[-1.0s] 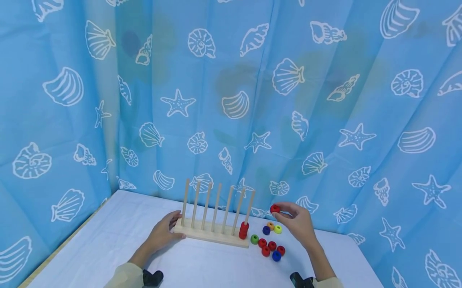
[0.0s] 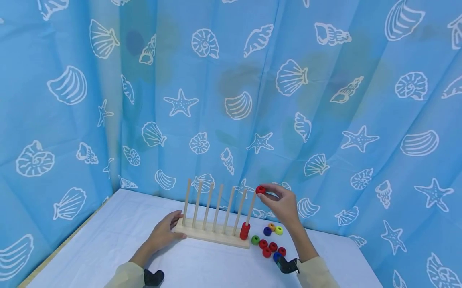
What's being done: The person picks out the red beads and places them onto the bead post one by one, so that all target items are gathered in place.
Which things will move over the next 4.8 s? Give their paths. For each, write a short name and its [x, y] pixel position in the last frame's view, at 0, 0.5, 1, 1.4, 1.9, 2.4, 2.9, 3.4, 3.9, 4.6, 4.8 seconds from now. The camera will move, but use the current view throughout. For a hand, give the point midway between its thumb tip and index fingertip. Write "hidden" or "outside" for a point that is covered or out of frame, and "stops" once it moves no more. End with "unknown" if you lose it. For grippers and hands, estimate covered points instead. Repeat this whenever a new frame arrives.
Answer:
red wooden bead: [261, 190] [257, 188] [256, 191] [254, 197] [251, 208] [249, 216] [248, 219] stops
right hand: [263, 189] [259, 187] [258, 189] [257, 195] [254, 204] [253, 213] [252, 216] [251, 217] [251, 218] [260, 216] [269, 218]

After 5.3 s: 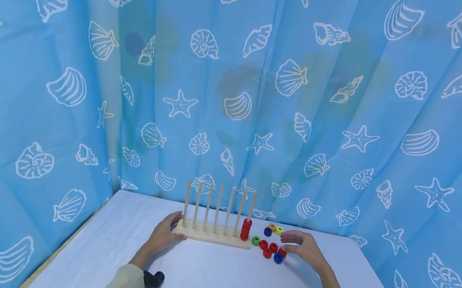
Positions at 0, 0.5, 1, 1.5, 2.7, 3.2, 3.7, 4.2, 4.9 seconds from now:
red wooden bead: [282, 252] [282, 252] [282, 252] [283, 251] [280, 232] [276, 219] [272, 205] [266, 195] [258, 189]
right hand: [283, 235] [285, 243] [282, 245] [281, 247] [279, 227] [277, 216] [274, 203] [268, 193] [261, 188]

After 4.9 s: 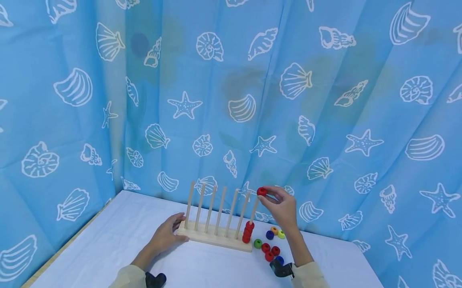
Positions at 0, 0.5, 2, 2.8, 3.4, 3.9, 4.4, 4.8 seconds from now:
red wooden bead: [261, 191] [259, 193] [253, 216] [251, 220] stops
right hand: [264, 190] [262, 192] [258, 214] [256, 217] [256, 218] [256, 218] [265, 221] [274, 228]

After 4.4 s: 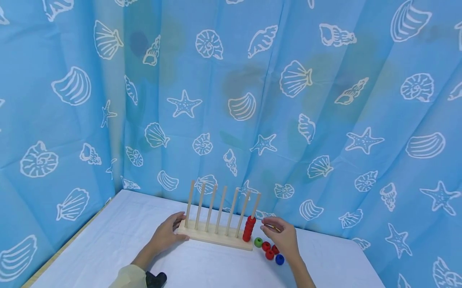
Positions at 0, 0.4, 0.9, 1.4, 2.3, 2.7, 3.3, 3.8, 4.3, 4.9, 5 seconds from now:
red wooden bead: [275, 250] [275, 250] [275, 250] [275, 250] [275, 247] [275, 243] [279, 234] [279, 221] [273, 208] [266, 195] [266, 194]
right hand: [265, 219] [274, 226] [277, 235] [278, 238] [275, 241] [276, 235] [280, 227] [280, 217] [275, 205] [268, 193] [268, 191]

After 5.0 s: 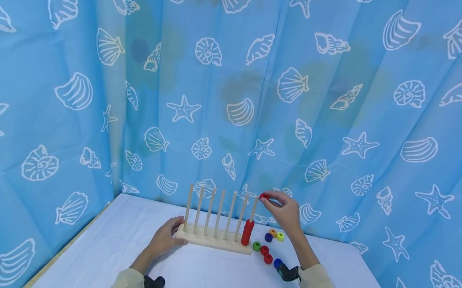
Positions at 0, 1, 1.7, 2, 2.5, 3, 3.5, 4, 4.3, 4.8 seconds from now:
red wooden bead: [263, 197] [257, 196] [255, 202] [254, 207] [252, 214] stops
right hand: [266, 195] [259, 193] [257, 199] [256, 203] [255, 210] [256, 213] [256, 215] [255, 215] [261, 217] [270, 232]

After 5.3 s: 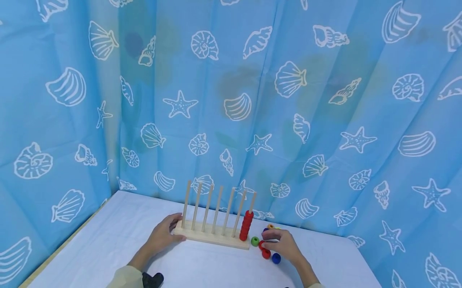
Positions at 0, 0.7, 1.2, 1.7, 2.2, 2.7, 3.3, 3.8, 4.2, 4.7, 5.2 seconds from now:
red wooden bead: [262, 245] [262, 243] [262, 242] [266, 231] [266, 230] [266, 217] [263, 194] [258, 190] [257, 190] [255, 190] [254, 196]
right hand: [264, 235] [262, 237] [262, 235] [266, 224] [266, 225] [267, 213] [265, 193] [260, 189] [259, 188] [257, 189] [257, 194]

